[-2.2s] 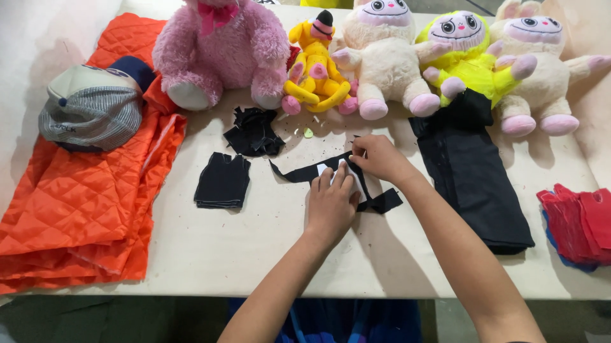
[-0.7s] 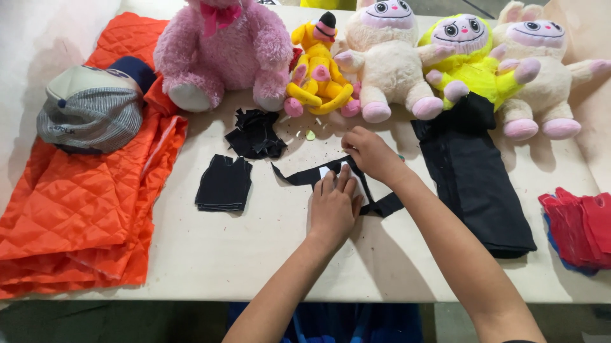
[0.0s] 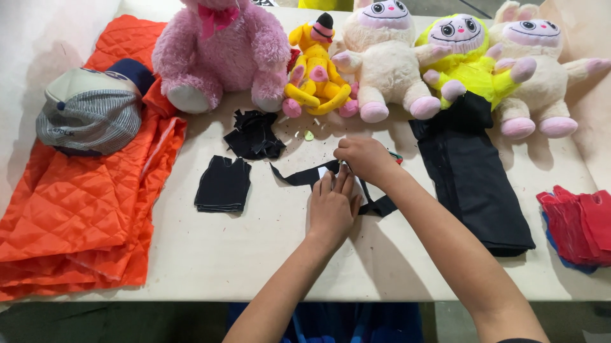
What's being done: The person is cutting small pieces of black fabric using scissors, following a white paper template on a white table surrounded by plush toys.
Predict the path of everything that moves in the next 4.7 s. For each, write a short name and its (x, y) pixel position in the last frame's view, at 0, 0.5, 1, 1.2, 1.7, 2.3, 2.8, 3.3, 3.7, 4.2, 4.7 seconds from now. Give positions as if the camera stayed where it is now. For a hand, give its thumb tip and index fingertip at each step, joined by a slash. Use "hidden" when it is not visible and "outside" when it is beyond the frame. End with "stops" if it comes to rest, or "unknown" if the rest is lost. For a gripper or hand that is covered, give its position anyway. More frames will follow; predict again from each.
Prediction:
yellow tailor's chalk: (341, 162) (341, 162) (341, 162) (341, 162) hidden hidden (336, 169) (337, 172) (327, 171) hidden hidden
right hand: (348, 155)/(346, 160) (346, 163)/(338, 169) (347, 151)/(343, 159) (347, 152)/(344, 159) (345, 164)/(340, 169) (342, 160)/(342, 164) (341, 163)/(338, 167) (340, 168)/(341, 171) (330, 169)/(330, 167) (333, 170)/(333, 170) (333, 164)/(334, 162)

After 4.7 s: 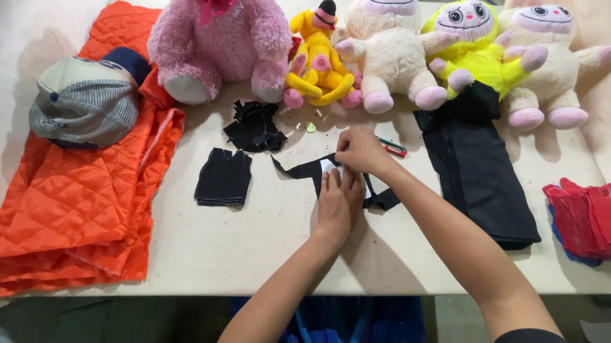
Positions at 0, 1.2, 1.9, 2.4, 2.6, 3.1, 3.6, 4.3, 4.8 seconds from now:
yellow tailor's chalk: hidden (341, 139) (351, 143) (330, 158) (330, 157) hidden hidden hidden hidden
left hand: (361, 189)/(358, 173) (361, 190)/(355, 173) (362, 187)/(355, 171) (361, 189)/(357, 176) (363, 189)/(358, 173) (357, 196)/(355, 172) (358, 195)/(356, 173) (352, 198)/(348, 185) (351, 197)/(348, 186)
right hand: (336, 157)/(338, 155) (343, 138)/(343, 138) (353, 143)/(353, 142) (334, 157)/(333, 156) (335, 156)/(333, 155) (325, 155)/(322, 159) (330, 157)/(327, 157) (325, 162)/(323, 168) (325, 161)/(322, 164)

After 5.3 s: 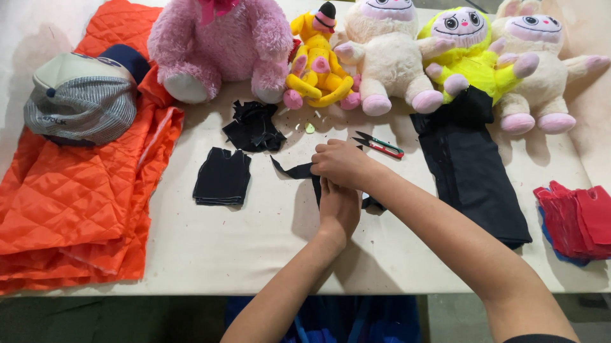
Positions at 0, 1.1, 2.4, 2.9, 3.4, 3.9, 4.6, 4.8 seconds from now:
left hand: (354, 193)/(349, 181) (352, 196)/(348, 188) (342, 194)/(349, 177) (342, 195)/(353, 174) (355, 194)/(356, 172) (345, 196)/(355, 175) (331, 200)/(352, 177) (331, 198)/(353, 176)
right hand: (327, 165)/(322, 173) (330, 174)/(324, 181) (377, 182)/(373, 176) (379, 196)/(376, 194) (381, 196)/(379, 196) (373, 198)/(373, 199) (339, 209)/(338, 209) (340, 209)/(337, 210)

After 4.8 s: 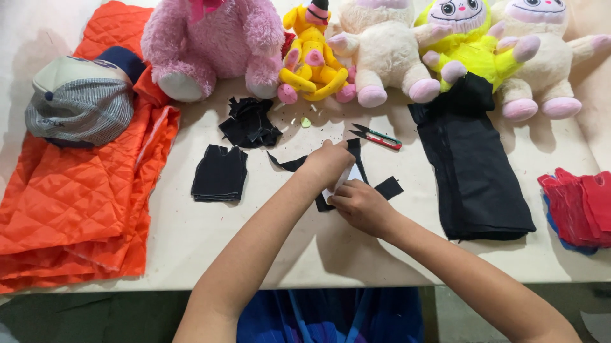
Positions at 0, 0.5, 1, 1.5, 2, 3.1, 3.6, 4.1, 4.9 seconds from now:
yellow tailor's chalk: hidden hidden hidden hidden hidden (375, 183) (342, 198) hidden hidden
left hand: (327, 191)/(348, 168) (324, 191)/(348, 165) (325, 191)/(350, 166) (326, 192)/(348, 168) (326, 191)/(347, 168) (325, 187)/(346, 167) (326, 189)/(345, 166) (326, 188)/(344, 169) (331, 160)/(346, 166)
right hand: (335, 202)/(332, 203) (375, 188)/(371, 188) (362, 193)/(358, 194) (340, 193)/(336, 195) (336, 200)/(334, 199) (380, 184)/(376, 183) (345, 201)/(345, 198) (328, 199)/(326, 199) (322, 186)/(321, 187)

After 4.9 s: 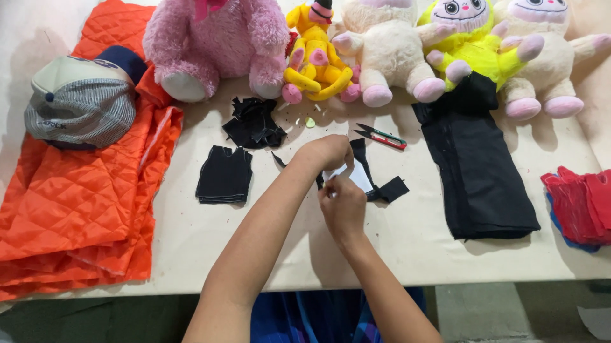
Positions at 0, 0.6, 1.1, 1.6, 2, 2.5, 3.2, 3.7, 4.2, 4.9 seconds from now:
black fabric piece: (367, 170) (367, 170) (367, 170) (367, 170) (367, 170) (348, 173) (348, 172) (340, 164) (337, 164) (361, 154)
white paper template: (354, 176) (357, 177) (351, 179) (361, 190) (388, 164) (424, 144) (443, 144) stops
red and green thread snips: (382, 136) (382, 136) (382, 136) (382, 136) (382, 136) (382, 136) (394, 133) (386, 161) (397, 155) (387, 171)
left hand: (338, 161)/(353, 167) (336, 162)/(353, 170) (339, 161)/(352, 166) (340, 156)/(351, 150) (305, 146)/(312, 139) (315, 147)/(321, 143) (325, 155)/(323, 156) (310, 148)/(316, 148) (306, 144)/(313, 130) (339, 154)/(335, 142)
right hand: (330, 187)/(328, 188) (331, 181)/(328, 180) (334, 206)/(333, 207) (380, 160)/(372, 154) (386, 167)/(378, 166) (415, 151)/(412, 138) (385, 151)/(371, 140) (378, 158)/(385, 158) (403, 150)/(401, 152) (378, 164)/(380, 141)

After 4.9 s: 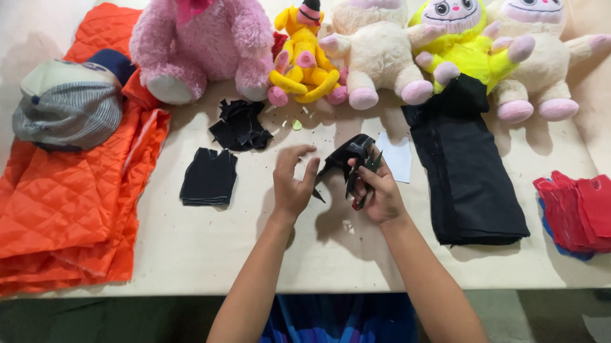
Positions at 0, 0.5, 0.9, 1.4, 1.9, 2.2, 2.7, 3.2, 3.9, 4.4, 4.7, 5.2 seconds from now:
black fabric piece: (345, 158) (327, 158) (308, 161) (302, 159) (315, 159) (323, 155) (331, 161) (325, 175) (336, 164) (338, 165) (337, 161) (329, 161)
white paper template: (396, 158) (396, 158) (381, 156) (370, 132) stops
red and green thread snips: (368, 176) (367, 173) (396, 173) (383, 155) (391, 146) (366, 168) (357, 170) (358, 175) (371, 164) (369, 167) hidden hidden
left hand: (319, 159)/(316, 147) (313, 152)/(314, 138) (308, 148)/(309, 144) (312, 155)/(301, 135) (316, 157)/(310, 138) (319, 159)/(311, 133) (315, 155)/(308, 134) (315, 155)/(310, 137) (329, 176)/(318, 135) (320, 165)/(324, 149) (322, 167)/(314, 144) (315, 166)/(304, 138)
right hand: (361, 169)/(364, 146) (349, 173)/(350, 159) (380, 181)/(386, 160) (375, 153)/(390, 148) (378, 136)/(392, 136) (344, 167)/(359, 144) (345, 162)/(342, 156) (351, 167)/(346, 159) (367, 155)/(361, 145) (362, 158)/(370, 150) (343, 166)/(342, 167) (342, 175)/(338, 169)

